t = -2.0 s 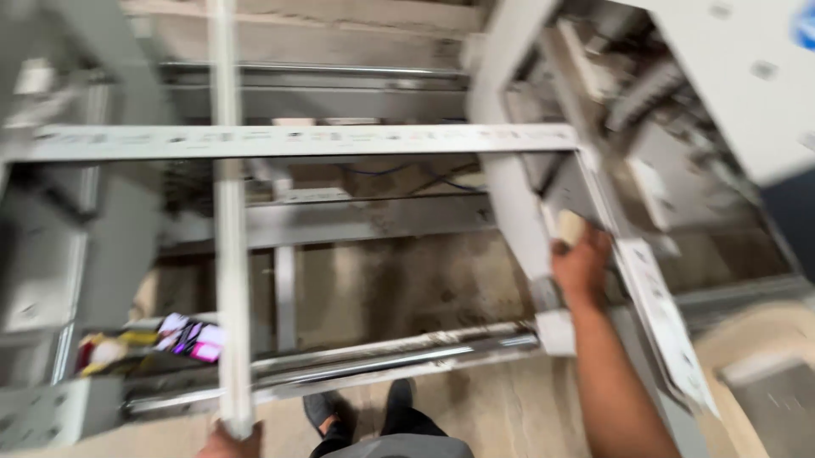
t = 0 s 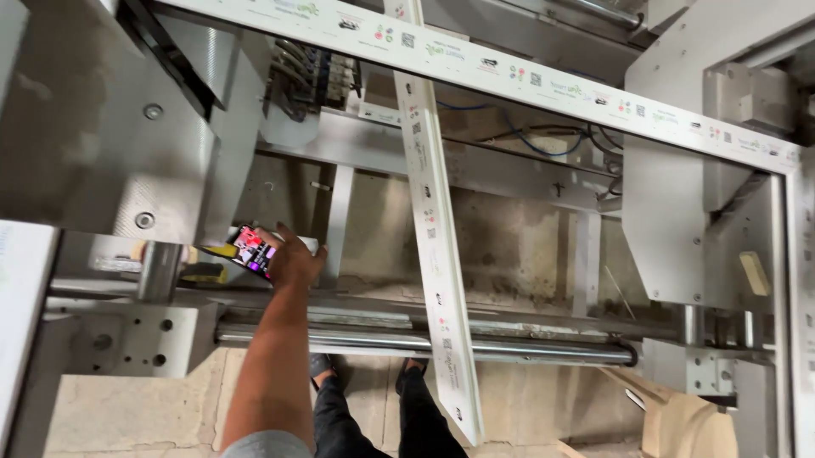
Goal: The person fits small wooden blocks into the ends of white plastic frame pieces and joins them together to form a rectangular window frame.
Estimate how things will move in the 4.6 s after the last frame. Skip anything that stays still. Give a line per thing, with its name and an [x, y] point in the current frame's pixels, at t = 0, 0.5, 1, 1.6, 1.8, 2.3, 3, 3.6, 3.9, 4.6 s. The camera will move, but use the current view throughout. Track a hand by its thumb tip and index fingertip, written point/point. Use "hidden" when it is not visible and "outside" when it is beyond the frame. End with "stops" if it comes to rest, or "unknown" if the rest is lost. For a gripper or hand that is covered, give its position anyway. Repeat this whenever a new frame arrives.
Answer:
long white plastic profile: [432, 216] [432, 216] [431, 208] [392, 197] [414, 214] [427, 238] [417, 254] [420, 268] [420, 272] [411, 272]
left hand: [326, 251]/[272, 225] [332, 238]/[273, 213] [451, 345]/[419, 343] [432, 370]/[408, 357] [459, 375]/[446, 373] [468, 390]/[462, 395] [454, 401]/[456, 396] [443, 391]/[463, 403] [445, 393]/[467, 413] [433, 406]/[464, 391]

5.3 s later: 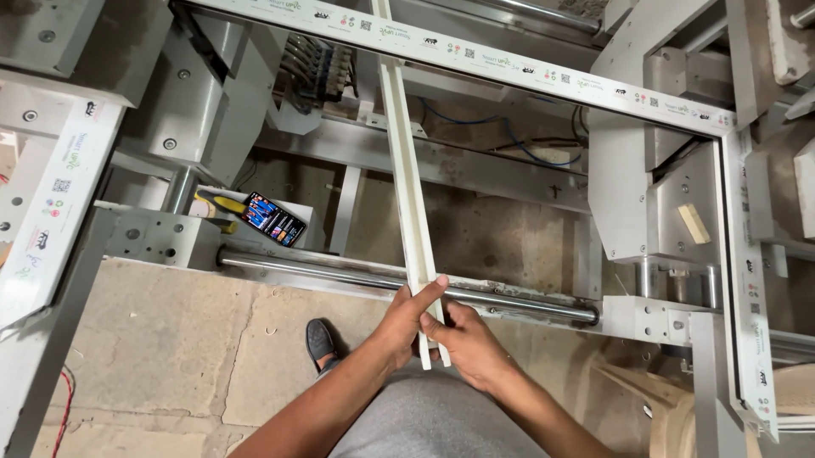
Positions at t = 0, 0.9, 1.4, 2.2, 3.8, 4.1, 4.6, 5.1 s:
long white plastic profile: [405, 176] [403, 157] [398, 157] [400, 159] [497, 387] [510, 413] [521, 414] [457, 350]
small pale wooden block: [430, 324] [432, 314] [419, 300] [418, 306] hidden hidden hidden hidden
small pale wooden block: [694, 224] [694, 224] [694, 224] [694, 224] [694, 224] [694, 224] [694, 224] [683, 197]
left hand: [442, 277]/[440, 292] [426, 277]/[424, 277] [414, 284]/[410, 269] [410, 283]/[412, 280] outside/[496, 442] outside/[530, 433] [544, 446]/[521, 364] [475, 372]/[464, 324]
right hand: [422, 315]/[416, 317] [436, 300]/[416, 286] [422, 306]/[408, 304] [419, 315]/[403, 302] unknown

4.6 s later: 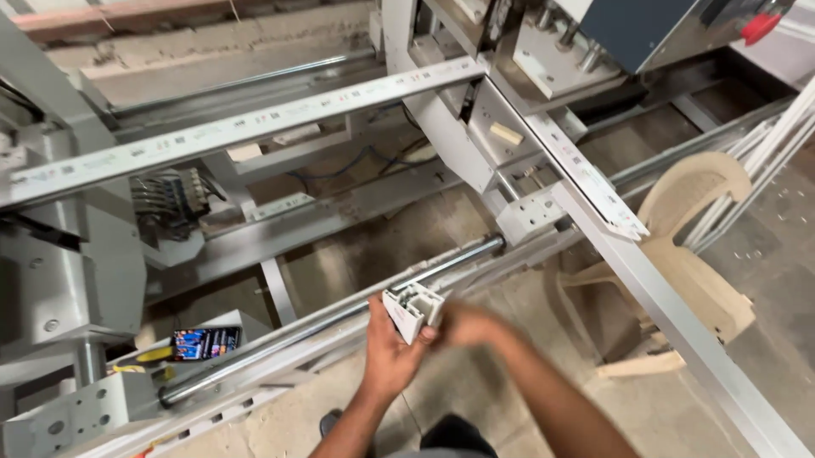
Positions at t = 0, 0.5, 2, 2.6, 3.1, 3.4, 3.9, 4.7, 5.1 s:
long white plastic profile: [413, 316] [380, 293] [317, 350] [307, 358] [307, 360] [293, 364] [284, 366] [297, 349] [301, 343]
small pale wooden block: [506, 134] [483, 122] [374, 305] [318, 326] [307, 326] [279, 325] [260, 320] [264, 309] [272, 303]
left hand: [435, 323]/[396, 285] [397, 323]/[368, 296] [331, 316]/[287, 294] [316, 324]/[282, 299] [304, 328]/[273, 309] [273, 327]/[254, 307] [256, 322]/[241, 306] [265, 314]/[248, 289] [272, 308]/[251, 280]
right hand: [423, 334]/[414, 301] [487, 128]/[497, 115] [380, 295]/[375, 303] [327, 335]/[319, 332] [320, 336]/[324, 327] [299, 335]/[305, 325] [277, 328]/[289, 303] [278, 322]/[258, 302] [288, 316]/[268, 295]

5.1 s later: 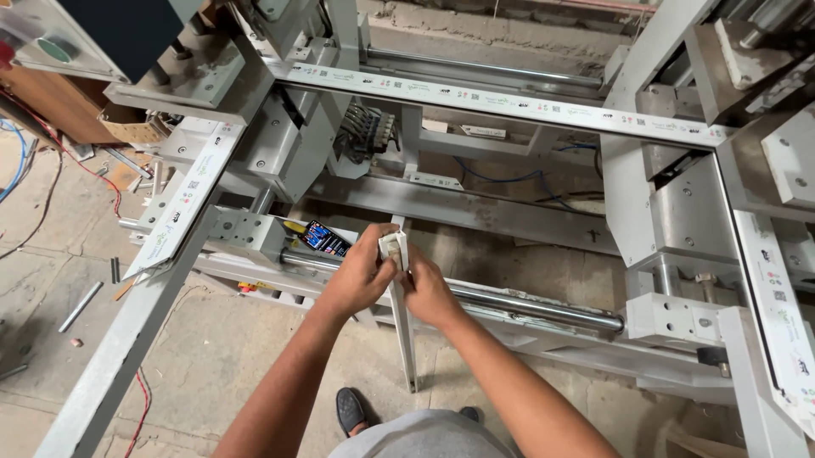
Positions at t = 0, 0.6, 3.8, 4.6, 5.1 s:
long white plastic profile: [400, 303] [404, 302] [441, 171] stops
three-sided white plastic frame: [497, 102] [497, 102] [457, 91] [426, 214] [373, 364]
small pale wooden block: [393, 253] [410, 225] hidden hidden hidden
left hand: [392, 257]/[391, 225] [410, 236]/[405, 197] [259, 237]/[210, 228] [155, 404]/[124, 414] outside/[85, 455]
right hand: [397, 272]/[394, 245] [412, 256]/[408, 228] [526, 144]/[539, 107] [537, 203]/[540, 191] [499, 409]/[491, 366]

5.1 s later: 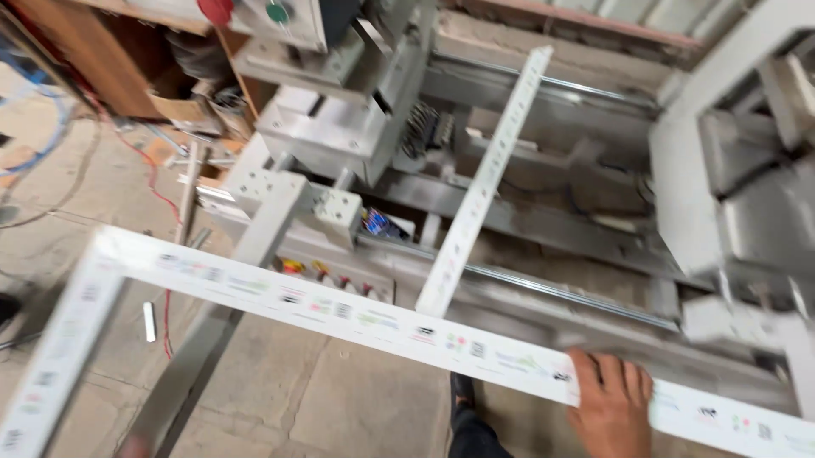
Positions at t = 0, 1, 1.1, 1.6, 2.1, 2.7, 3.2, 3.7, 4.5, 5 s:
three-sided white plastic frame: [439, 343] outside outside outside outside outside outside outside outside outside
left hand: [160, 416]/[162, 400] outside outside outside outside outside outside outside outside outside
right hand: [576, 394]/[574, 348] outside outside outside outside outside outside outside outside outside

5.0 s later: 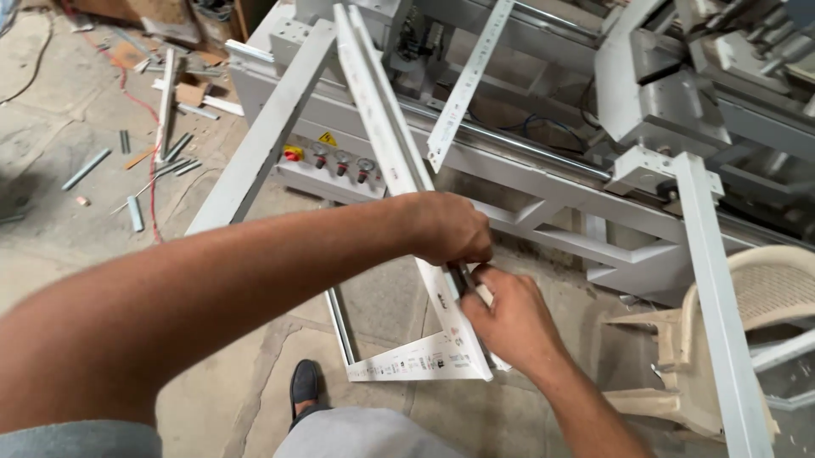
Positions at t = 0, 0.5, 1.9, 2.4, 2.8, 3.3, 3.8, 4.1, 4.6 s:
three-sided white plastic frame: [405, 184] [398, 193] [376, 206] [372, 219] [363, 219] [388, 214] [364, 198] [344, 208] [320, 225]
small pale wooden block: [484, 295] [525, 340] [540, 377] [498, 423] [481, 420] [500, 336] [469, 325] [465, 348] [432, 367]
left hand: [455, 268]/[461, 263] [458, 266]/[461, 261] [404, 296]/[407, 274] [427, 328]/[434, 312] [429, 332]/[421, 314] [479, 363]/[467, 324] [469, 339]/[450, 327] [469, 361]/[454, 346] [447, 372]/[434, 357]
right hand: [471, 298]/[472, 292] [516, 354]/[488, 290] [496, 361]/[499, 358] [461, 408]/[458, 402] [449, 406]/[450, 413] [504, 324]/[520, 291] [475, 397]/[459, 387] [458, 406]/[441, 393] [433, 434]/[425, 431]

